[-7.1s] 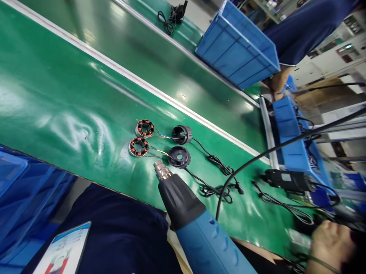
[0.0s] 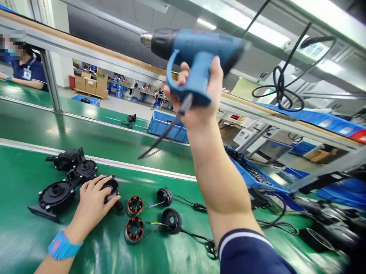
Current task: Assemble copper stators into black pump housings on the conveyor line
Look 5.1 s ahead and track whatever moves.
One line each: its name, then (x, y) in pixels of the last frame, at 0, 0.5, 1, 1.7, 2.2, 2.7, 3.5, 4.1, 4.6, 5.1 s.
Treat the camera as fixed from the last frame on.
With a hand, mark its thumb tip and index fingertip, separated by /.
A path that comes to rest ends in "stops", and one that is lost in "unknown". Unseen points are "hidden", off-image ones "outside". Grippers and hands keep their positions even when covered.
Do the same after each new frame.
copper-wound stator: (135, 229) (135, 229) (135, 229) (132, 235) (133, 245) (160, 242) (157, 240) (150, 239) (156, 244) (154, 231)
black end cap with cord: (171, 221) (171, 221) (177, 268) outside outside outside outside outside outside outside
black pump housing: (108, 190) (108, 191) (112, 189) (94, 222) (92, 227) (154, 240) (157, 238) (155, 241) (161, 246) (160, 235)
left hand: (117, 194)/(109, 197) (116, 197)/(114, 180) (120, 197)/(115, 180) (104, 227)/(95, 198) (103, 234)/(89, 206) (164, 263)/(149, 219) (167, 264)/(149, 213) (161, 256)/(146, 212) (168, 256)/(155, 215) (162, 240)/(160, 221)
right hand: (213, 55)/(186, 67) (162, 175)/(158, 169) (161, 272)/(157, 273) (142, 239)/(140, 239) (135, 269)/(146, 257) (155, 262)/(163, 227) (157, 266)/(160, 226) outside/(164, 230) outside outside

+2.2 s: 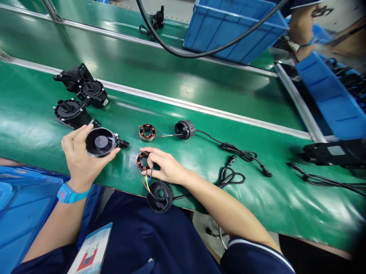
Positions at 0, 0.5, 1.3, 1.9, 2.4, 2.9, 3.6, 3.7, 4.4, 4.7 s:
copper-wound stator: (145, 161) (165, 166) (164, 164) (158, 161) (164, 166) (161, 156) (167, 176) (167, 177) hidden hidden
black end cap with cord: (160, 196) (174, 201) (172, 199) (172, 199) (180, 207) (161, 198) (226, 164) (216, 157) (178, 170) (180, 172)
black pump housing: (101, 142) (161, 164) (166, 164) (165, 168) (173, 174) (171, 169) (173, 183) (175, 184) (168, 184) (166, 184)
left hand: (116, 149)/(91, 125) (167, 181)/(152, 145) (170, 182)/(154, 140) (168, 174)/(151, 138) (174, 177)/(161, 143) (169, 165)/(160, 148) (172, 185)/(166, 181) (172, 186)/(169, 178) (153, 184)/(159, 175) (152, 183)/(158, 174)
right hand: (143, 176)/(153, 171) (154, 179)/(169, 155) (157, 182)/(168, 153) (159, 199)/(174, 158) (185, 218)/(187, 197) (162, 266)/(140, 224) (191, 160)/(211, 140) (188, 159)/(201, 135) (165, 180)/(167, 152) (180, 193)/(165, 149)

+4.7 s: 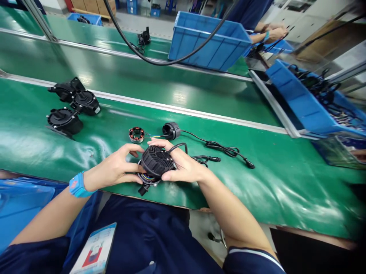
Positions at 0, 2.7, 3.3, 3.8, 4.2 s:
copper-wound stator: (136, 135) (136, 135) (136, 135) (145, 137) (145, 137)
black end cap with cord: (157, 161) (313, 141) (316, 140) stops
black end cap with cord: (171, 130) (171, 130) (171, 130) (165, 178) (159, 172)
black pump housing: (149, 175) (297, 140) (292, 141) stops
right hand: (161, 183)/(149, 146) (338, 139)/(333, 146) (181, 146)/(187, 124) (171, 182)/(169, 180) (149, 142)/(150, 149)

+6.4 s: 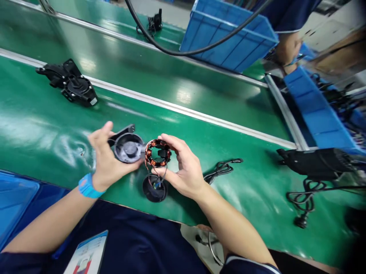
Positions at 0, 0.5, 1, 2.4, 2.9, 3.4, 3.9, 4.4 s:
copper-wound stator: (158, 153) (159, 154) (157, 156) (150, 156) (147, 152) (145, 151) (139, 151) (136, 150)
black end cap with cord: (155, 187) (155, 187) (155, 187) (155, 187) (155, 187) (162, 202) (146, 186) (185, 194)
black pump housing: (129, 147) (150, 155) (148, 155) (149, 155) (149, 155) (146, 155) (141, 157) (136, 156)
left hand: (143, 157)/(109, 123) (164, 171)/(144, 132) (163, 172)/(142, 133) (161, 175)/(139, 129) (159, 169)/(134, 127) (157, 162)/(130, 122) (149, 156)/(123, 135) (145, 158)/(136, 152)
right hand: (151, 170)/(159, 138) (151, 171)/(162, 142) (152, 170)/(159, 143) (141, 180)/(152, 142) (141, 180)/(149, 137) (172, 222)/(165, 187) (160, 232)/(159, 200) (173, 240)/(190, 163)

